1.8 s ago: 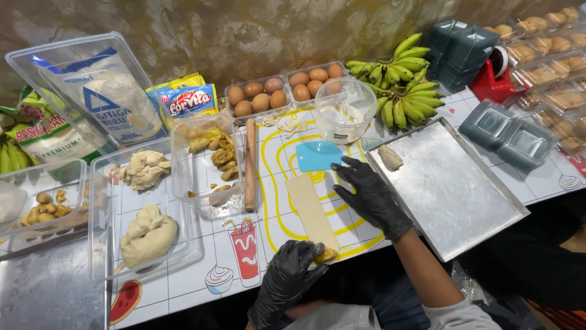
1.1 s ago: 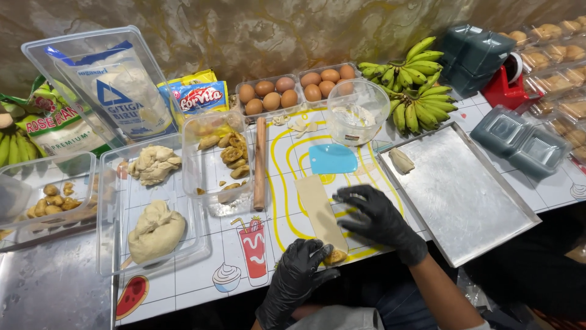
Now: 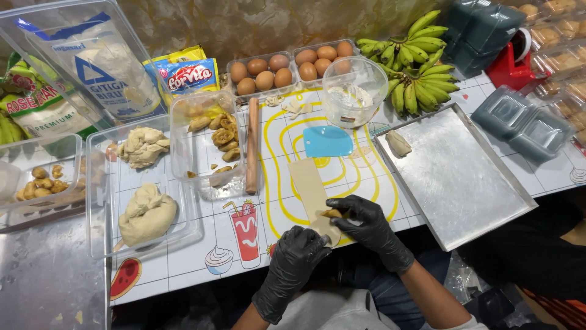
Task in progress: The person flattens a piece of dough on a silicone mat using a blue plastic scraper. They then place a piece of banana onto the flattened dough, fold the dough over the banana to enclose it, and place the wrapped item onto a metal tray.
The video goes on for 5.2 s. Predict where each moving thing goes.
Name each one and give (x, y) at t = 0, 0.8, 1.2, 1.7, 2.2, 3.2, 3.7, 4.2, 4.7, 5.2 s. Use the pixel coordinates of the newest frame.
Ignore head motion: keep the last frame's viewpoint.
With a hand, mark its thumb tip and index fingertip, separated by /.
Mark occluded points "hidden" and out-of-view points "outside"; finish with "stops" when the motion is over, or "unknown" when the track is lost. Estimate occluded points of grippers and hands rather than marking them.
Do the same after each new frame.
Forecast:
small banana piece: (332, 214) (354, 200) (354, 200) (354, 201) (355, 201) (337, 235) (334, 236) hidden hidden hidden
left hand: (329, 244)/(320, 242) (329, 246)/(325, 240) (336, 248)/(324, 245) (335, 244)/(331, 236) (323, 232)/(325, 235) (324, 237)/(325, 228) (321, 235)/(324, 230) (325, 244)/(321, 221) (323, 229)/(319, 215) (324, 227)/(325, 213)
right hand: (331, 220)/(332, 201) (355, 202)/(357, 186) (354, 204)/(356, 187) (354, 205)/(356, 187) (355, 206)/(356, 188) (336, 234)/(330, 221) (331, 239)/(334, 224) (335, 231)/(328, 222) (335, 233)/(332, 220) (330, 229)/(333, 213)

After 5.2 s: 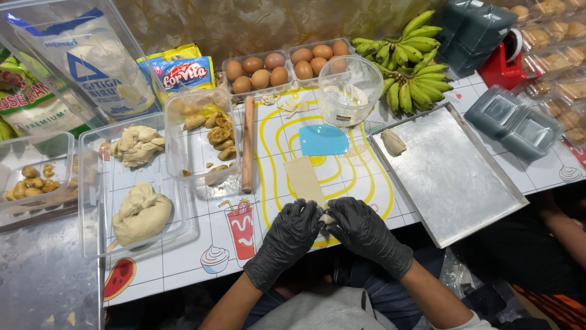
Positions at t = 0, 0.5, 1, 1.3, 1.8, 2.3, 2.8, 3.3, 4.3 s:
flattened dough strip: (307, 188) (303, 184) (306, 194) (311, 178) (289, 121) (278, 130) (281, 136) (278, 131) (279, 130)
left hand: (319, 225)/(319, 211) (320, 217)/(315, 211) (316, 219)/(314, 204) (306, 186)/(303, 174) (283, 112)/(278, 97) (288, 127)/(276, 113) (286, 143)/(270, 130) (290, 135)/(276, 124) (284, 133)/(275, 129)
right hand: (324, 227)/(328, 211) (322, 222)/(322, 207) (319, 218)/(317, 207) (315, 183)/(314, 172) (282, 104)/(283, 92) (284, 115)/(287, 112) (283, 141)/(283, 119) (294, 129)/(289, 120) (285, 136)/(289, 108)

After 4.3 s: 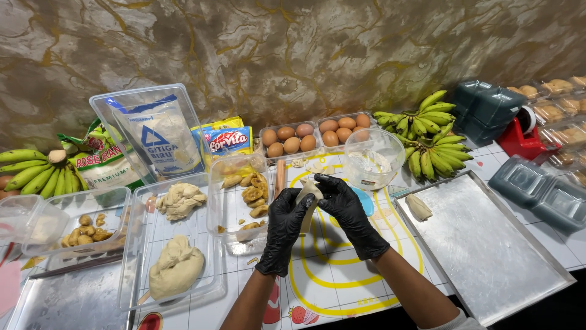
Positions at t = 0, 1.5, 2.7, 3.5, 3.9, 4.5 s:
flattened dough strip: (309, 194) (311, 196) (323, 189) (320, 197) (320, 196) (319, 205)
left hand: (314, 197)/(306, 192) (319, 201)/(308, 196) (318, 201)/(313, 196) (313, 197)/(315, 194) (314, 194)/(312, 194) (324, 209)/(315, 196)
right hand: (314, 200)/(319, 175) (316, 202)/(320, 182) (324, 195)/(330, 177) (324, 195)/(328, 178) (328, 189)/(330, 178) (331, 187)/(327, 181)

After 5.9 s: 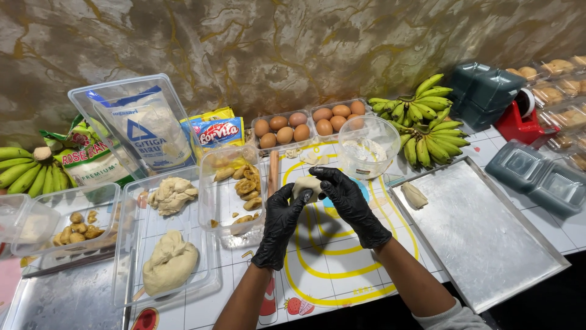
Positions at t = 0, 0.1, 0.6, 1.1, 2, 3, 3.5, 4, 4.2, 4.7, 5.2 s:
left hand: (314, 190)/(303, 182) (314, 191)/(301, 182) (310, 188)/(302, 183) (308, 190)/(300, 186) (301, 186)/(300, 181) (306, 190)/(303, 184) (311, 192)/(307, 185) (307, 192)/(304, 187) (307, 190)/(304, 187) (308, 190)/(304, 184) (312, 192)/(304, 180)
right hand: (321, 179)/(314, 172) (314, 189)/(315, 170) (320, 182)/(318, 174) (317, 185)/(316, 180) (317, 190)/(318, 179) (327, 182)/(321, 169) (320, 184)/(319, 170) (321, 184)/(318, 172) (314, 195)/(314, 174) (315, 184)/(311, 174) (323, 184)/(314, 174)

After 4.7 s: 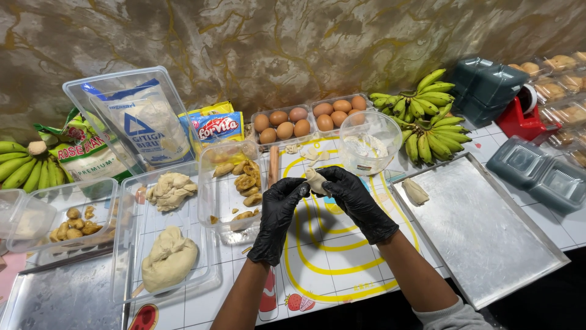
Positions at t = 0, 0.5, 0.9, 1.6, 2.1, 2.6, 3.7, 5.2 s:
flattened dough strip: (316, 182) (316, 180) (313, 180) (310, 179) (310, 181) (308, 181) (322, 172) (427, 184)
left hand: (309, 186)/(305, 180) (313, 188)/(305, 176) (314, 190)/(306, 176) (313, 187)/(304, 166) (314, 188)/(305, 171) (313, 189)/(303, 178) (298, 179)/(293, 169) (314, 194)/(310, 187)
right hand: (316, 180)/(311, 170) (324, 179)/(314, 170) (324, 179)/(317, 168) (317, 184)/(320, 160) (311, 191)/(317, 162) (309, 193)/(312, 171) (319, 179)/(326, 162) (427, 186)/(434, 179)

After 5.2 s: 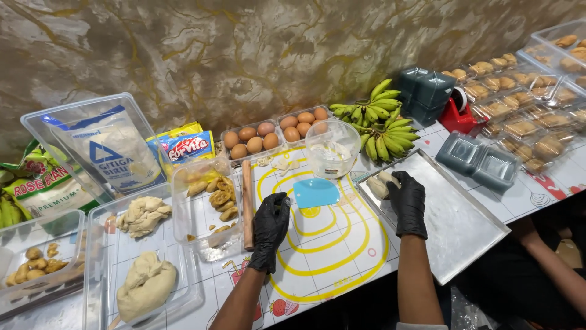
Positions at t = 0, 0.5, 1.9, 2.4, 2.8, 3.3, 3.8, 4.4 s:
wrapped dough roll: (377, 188) (377, 188) (373, 185) (373, 186) (366, 186) (364, 187) stops
right hand: (389, 182)/(394, 175) (384, 192)/(389, 179) (366, 190)/(372, 181) (368, 187)/(376, 183) (354, 185)/(374, 184) (349, 187)/(371, 187) (350, 185)/(371, 186) (352, 190)/(371, 191)

